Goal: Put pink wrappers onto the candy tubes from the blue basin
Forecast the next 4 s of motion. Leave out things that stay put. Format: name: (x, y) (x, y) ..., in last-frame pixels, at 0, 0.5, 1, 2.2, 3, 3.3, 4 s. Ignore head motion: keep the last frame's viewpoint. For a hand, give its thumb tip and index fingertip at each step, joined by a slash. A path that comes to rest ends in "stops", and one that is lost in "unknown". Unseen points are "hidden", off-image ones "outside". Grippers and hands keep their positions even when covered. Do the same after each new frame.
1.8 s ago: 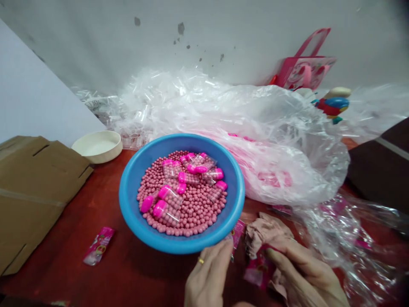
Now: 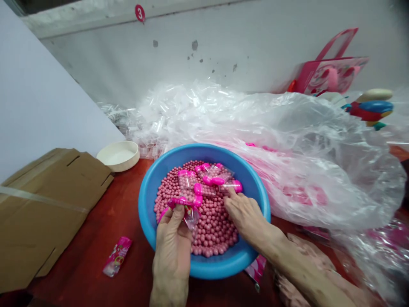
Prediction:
pink printed wrapper: (185, 209) (182, 206) (183, 206) (193, 201) (199, 200) (202, 203) (194, 201)
clear candy tube with pink cap: (232, 207) (226, 205) (220, 203) (210, 217) (213, 224) (215, 225) (211, 219)
left hand: (185, 201)/(179, 202) (178, 201)/(179, 197) (177, 198)/(177, 200) (195, 203)/(189, 201) (210, 207)/(206, 204) (211, 211)/(208, 207) (201, 204)/(203, 207)
right hand: (231, 207)/(225, 208) (234, 210)/(225, 200) (218, 211)/(219, 208) (210, 225)/(211, 200) (206, 230)/(202, 227) (213, 237)/(207, 215) (214, 232)/(210, 212)

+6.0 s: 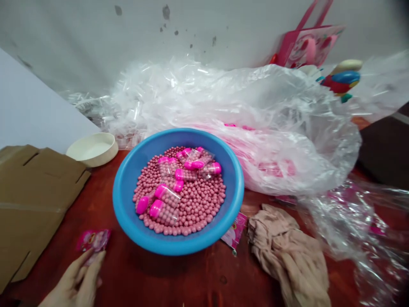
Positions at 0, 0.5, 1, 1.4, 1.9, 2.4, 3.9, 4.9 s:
small stack of pink wrappers: hidden (230, 240) (235, 245) (246, 260) (238, 264) (231, 242) (231, 243) (234, 260)
right hand: (276, 262)/(270, 255) (237, 227)/(234, 226) (251, 251)/(248, 234) (251, 237)/(244, 242) (244, 252)/(236, 260) (238, 222)/(232, 221) (237, 220)/(231, 219) (242, 257)/(233, 258)

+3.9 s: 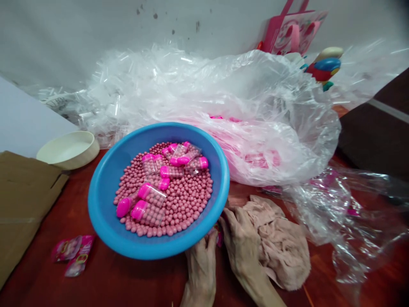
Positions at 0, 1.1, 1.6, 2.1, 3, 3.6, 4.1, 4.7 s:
small stack of pink wrappers: (219, 237) (220, 255) (211, 249) (217, 253) (197, 261) stops
left hand: (213, 233)/(211, 231) (205, 226)/(211, 230) unknown
right hand: (224, 214)/(219, 213) (228, 251)/(219, 252) (215, 251)/(206, 245) (210, 230)/(213, 228) (255, 247)/(256, 229) (281, 252)/(269, 245) (206, 261)/(202, 254) (201, 267)/(189, 262)

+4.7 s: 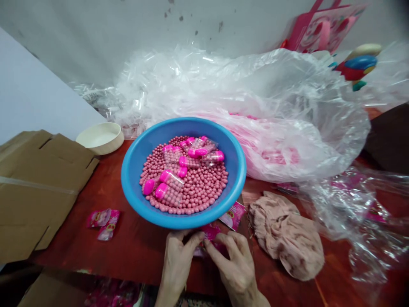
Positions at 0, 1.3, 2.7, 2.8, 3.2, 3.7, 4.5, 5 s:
clear candy tube with pink cap: (172, 180) (172, 180) (172, 180) (168, 194) (164, 208) (175, 206) (182, 199) (183, 199)
pink printed wrapper: (203, 243) (167, 244) (116, 204) (115, 203) (132, 194) (148, 182) (167, 182) (172, 181)
left hand: (204, 229)/(205, 224) (171, 241)/(167, 250) (112, 196)/(107, 199) (110, 194)/(105, 198) (128, 188)/(129, 188) (156, 181)/(148, 179) (181, 188)/(170, 174) (180, 185)/(180, 178)
right hand: (216, 244)/(205, 239) (188, 251)/(179, 248) (167, 186)/(179, 187) (161, 203)/(174, 202) (154, 221)/(164, 218) (177, 220)/(170, 195) (187, 212)/(181, 183) (183, 210)/(176, 198)

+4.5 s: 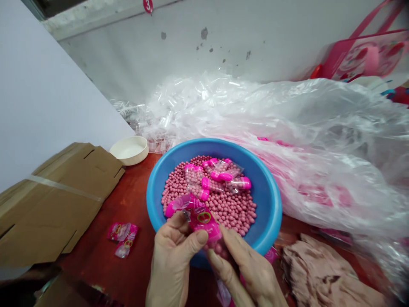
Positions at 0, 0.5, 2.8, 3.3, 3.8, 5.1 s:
clear candy tube with pink cap: (213, 239) (214, 237) (205, 245) (204, 247) (194, 243) (203, 237)
pink printed wrapper: (197, 215) (202, 214) (189, 214) (190, 218) (185, 213) (206, 223)
left hand: (213, 226)/(200, 206) (213, 223)/(210, 212) (188, 219)/(206, 218) (195, 223)/(205, 219) (188, 228)/(194, 222) (205, 238)/(187, 219)
right hand: (219, 256)/(212, 219) (213, 251)/(207, 236) unknown

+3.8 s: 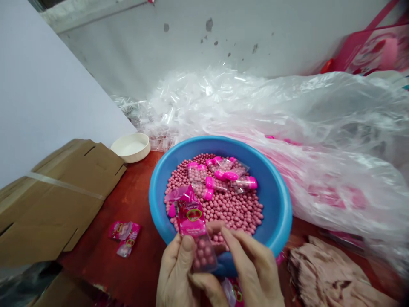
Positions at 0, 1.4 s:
clear candy tube with pink cap: (200, 247) (210, 241)
pink printed wrapper: (190, 214) (213, 226)
left hand: (193, 231)/(199, 223) (211, 241)/(192, 220)
right hand: (206, 267)/(218, 225) (218, 227)/(220, 241)

